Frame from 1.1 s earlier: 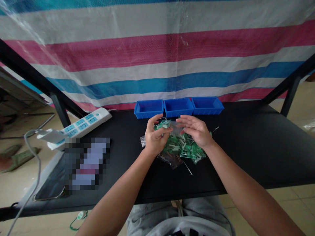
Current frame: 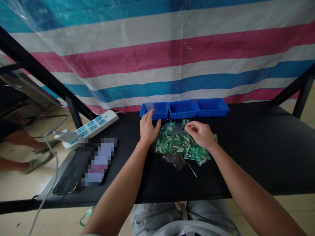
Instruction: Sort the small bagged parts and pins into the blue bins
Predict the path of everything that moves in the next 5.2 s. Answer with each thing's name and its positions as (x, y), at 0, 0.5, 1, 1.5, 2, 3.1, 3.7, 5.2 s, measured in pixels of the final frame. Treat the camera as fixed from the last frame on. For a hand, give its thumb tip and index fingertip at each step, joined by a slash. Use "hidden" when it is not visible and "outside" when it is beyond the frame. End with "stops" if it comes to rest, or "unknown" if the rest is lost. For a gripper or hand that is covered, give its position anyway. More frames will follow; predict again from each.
small clear bag of parts: (150, 108) (152, 110) (155, 112) (155, 112) (155, 112) (155, 112) (155, 112) hidden
small clear bag of parts: hidden hidden (178, 129) (178, 129) (181, 127) (181, 130) (178, 128) (150, 111)
left hand: (159, 120)/(154, 111) (157, 123)/(146, 108) (172, 132)/(172, 124) (176, 137)/(176, 126) (176, 137)/(175, 130) (177, 133)/(177, 135) (173, 130)/(171, 128) (154, 123)/(145, 109)
right hand: (185, 128)/(185, 128) (187, 128)/(186, 129) (189, 127)/(185, 126) (182, 132)/(178, 123) (186, 126)/(182, 123) (184, 131)/(187, 134) (181, 130)/(182, 122) (183, 132)/(182, 132)

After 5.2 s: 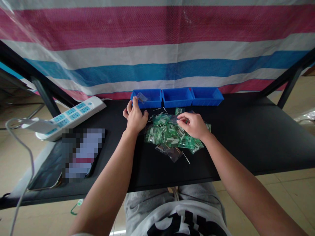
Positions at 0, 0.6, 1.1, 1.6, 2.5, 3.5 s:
small clear bag of parts: (142, 98) (152, 99) stops
small green bag of parts: (160, 119) (160, 119) (166, 116) (167, 91) (172, 113) (173, 114)
left hand: (146, 112)/(137, 96) (150, 112)/(147, 103) (166, 122)/(163, 117) (162, 91)/(162, 94) (174, 116)/(167, 105) (168, 111)/(162, 99)
right hand: (178, 121)/(177, 121) (178, 121)/(176, 120) (181, 117)/(179, 118) (182, 116)/(180, 115) (175, 115)/(178, 113) (176, 113)/(178, 114)

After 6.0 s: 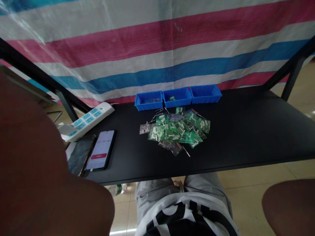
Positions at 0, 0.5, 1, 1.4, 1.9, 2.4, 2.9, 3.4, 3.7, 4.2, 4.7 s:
small green bag of parts: hidden hidden hidden hidden hidden (170, 114) (171, 112) (168, 108) (167, 95) (175, 99) (175, 99)

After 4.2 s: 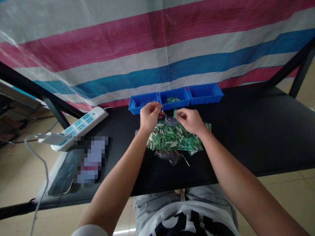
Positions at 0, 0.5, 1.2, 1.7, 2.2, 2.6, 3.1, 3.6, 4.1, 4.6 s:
small clear bag of parts: (171, 121) (171, 121) (169, 122) (171, 115) (168, 121) (147, 101) (147, 105) stops
left hand: (161, 106)/(160, 105) (158, 119)/(161, 118) (163, 122)/(166, 119) (164, 120)/(159, 105) (167, 123)/(167, 125) (149, 108)/(148, 108) (151, 110)/(143, 99) (160, 118)/(161, 114) (171, 124)/(171, 120) (169, 121)/(166, 113)
right hand: (176, 116)/(174, 115) (180, 121)/(172, 117) (173, 126)/(168, 119) (173, 116)/(174, 113) (170, 119)/(172, 121) (174, 117)/(175, 107) (173, 121)/(171, 115) (172, 133)/(170, 124) (175, 118)/(174, 119) (170, 120)/(173, 117)

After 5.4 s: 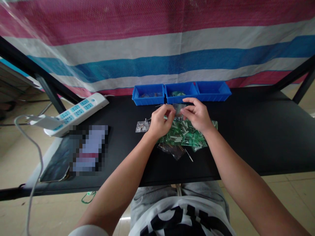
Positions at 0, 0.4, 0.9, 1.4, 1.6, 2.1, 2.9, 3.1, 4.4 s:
small clear bag of parts: (178, 109) (153, 89) (152, 95) (152, 95) hidden hidden hidden hidden hidden
thin metal pin: hidden hidden hidden hidden hidden hidden (176, 111) (176, 111) (198, 88)
left hand: (174, 112)/(174, 112) (158, 106)/(155, 89) (155, 108)/(150, 92) (169, 119)/(173, 116) (168, 119)/(173, 116) (167, 118)/(171, 115) (172, 111)/(175, 110) (174, 112)/(176, 112) (172, 116)/(172, 115)
right hand: (179, 109)/(182, 102) (179, 110)/(181, 105) (177, 116)/(176, 113) (173, 125)/(172, 120) (174, 124)/(173, 119) (175, 122)/(172, 118) (177, 111)/(179, 118) (178, 111)/(177, 114) (201, 90)/(201, 92)

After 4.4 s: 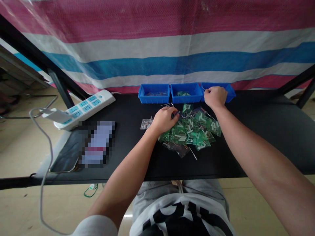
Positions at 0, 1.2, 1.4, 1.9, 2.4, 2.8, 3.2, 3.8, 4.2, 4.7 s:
thin metal pin: hidden hidden (179, 116) (183, 110) (184, 112) (184, 112) (189, 105) hidden hidden hidden
right hand: (206, 90)/(206, 93) (181, 118)/(180, 117) (182, 118)/(179, 117) (185, 109)/(185, 112) (186, 108)/(187, 117) (185, 111)/(185, 114) (192, 104)/(191, 105) (213, 93)/(211, 92) (202, 97)/(199, 98) (184, 117)/(184, 114)

